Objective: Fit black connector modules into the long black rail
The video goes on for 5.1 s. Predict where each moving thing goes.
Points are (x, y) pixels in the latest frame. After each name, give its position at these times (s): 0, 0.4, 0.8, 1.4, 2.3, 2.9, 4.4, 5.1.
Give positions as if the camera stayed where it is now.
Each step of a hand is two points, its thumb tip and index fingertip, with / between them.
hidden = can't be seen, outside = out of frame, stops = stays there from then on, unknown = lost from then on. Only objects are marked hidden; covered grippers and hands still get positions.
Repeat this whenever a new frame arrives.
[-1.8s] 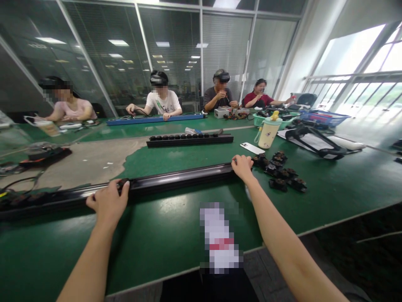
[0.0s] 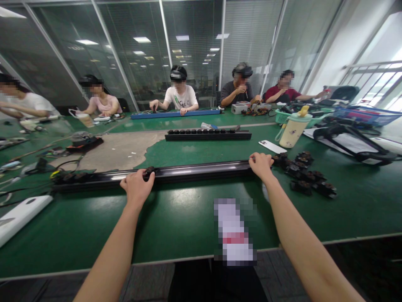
black connector module: (149, 173) (152, 173) (154, 173) (154, 173) (157, 172) (158, 172) (162, 171) (164, 171)
left hand: (153, 173)/(147, 172) (155, 174)/(151, 171) (159, 175)/(153, 171) (158, 174)/(153, 171) (161, 174)/(156, 171) (161, 174)/(156, 171) (153, 177)/(159, 169) (156, 176)/(162, 170)

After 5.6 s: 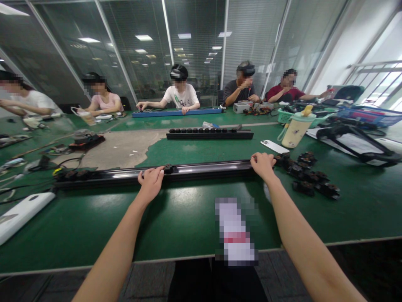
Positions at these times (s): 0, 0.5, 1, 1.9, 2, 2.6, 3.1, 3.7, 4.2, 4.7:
black connector module: (168, 169) (171, 169) (173, 168) (177, 168) (177, 168) (178, 168) (180, 168) (183, 167) stops
left hand: (162, 172)/(165, 169) (163, 173)/(169, 169) (165, 174)/(170, 170) (169, 174)/(174, 171) (169, 175)/(174, 171) (171, 175)/(175, 171) (173, 175)/(176, 172) (178, 177)/(181, 171) stops
right hand: (254, 158)/(253, 159) (253, 158)/(253, 159) (253, 158)/(253, 159) (253, 158)/(253, 159) (252, 158)/(251, 159) (224, 164)/(220, 164) (205, 176)/(202, 170) (198, 182)/(192, 171) stops

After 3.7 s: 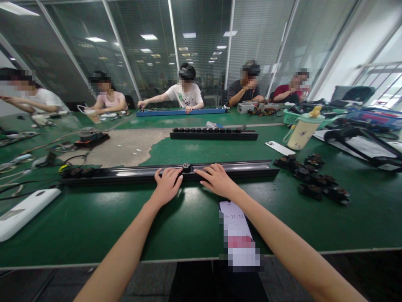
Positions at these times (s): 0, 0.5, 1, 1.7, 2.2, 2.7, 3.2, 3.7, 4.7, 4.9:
black connector module: (187, 167) (188, 168) (190, 167) (191, 167) (192, 167) (193, 167) (194, 167) (196, 167) stops
right hand: (202, 182)/(195, 171) (200, 182)/(194, 171) (200, 182)/(194, 171) (200, 179)/(195, 171) (201, 178)/(196, 171) (202, 177)/(197, 172) (204, 176)/(198, 172) (208, 174)/(200, 172) (206, 174)/(203, 174) (206, 175)/(203, 174)

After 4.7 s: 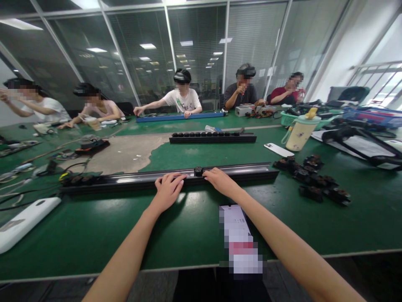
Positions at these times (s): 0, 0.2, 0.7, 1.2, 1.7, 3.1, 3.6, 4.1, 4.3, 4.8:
black connector module: (89, 178) (89, 178) (89, 178) (89, 178) (92, 178) (93, 180) (93, 179) (97, 179) (99, 179) (101, 180)
left hand: (182, 182)/(188, 176) (181, 182)/(186, 177) (163, 175)/(163, 173) (104, 177)/(88, 174) (101, 177)/(90, 175) (104, 178)/(99, 174) (103, 178)/(100, 174) unknown
right hand: (206, 179)/(203, 179) (206, 179)/(203, 179) (206, 179)/(203, 180) (207, 180)/(205, 181) (206, 179)/(205, 180) (206, 179)/(208, 182) (206, 179)/(209, 181) (207, 180)/(211, 181) stops

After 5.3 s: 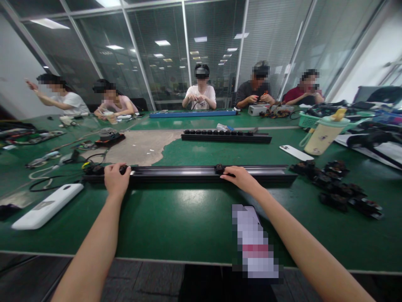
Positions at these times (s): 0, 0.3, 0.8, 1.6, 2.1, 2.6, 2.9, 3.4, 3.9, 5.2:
left hand: (130, 167)/(126, 164) (130, 167)/(119, 168) (131, 168)/(119, 170) (134, 168)/(122, 170) (134, 168)/(122, 170) unknown
right hand: (222, 177)/(226, 179) (222, 177)/(227, 179) (222, 177)/(228, 179) (222, 177)/(230, 179) (224, 174)/(232, 180) (225, 173)/(234, 179) (227, 173)/(235, 179) (227, 173)/(234, 178) (228, 172)/(235, 178) (230, 173)/(236, 178)

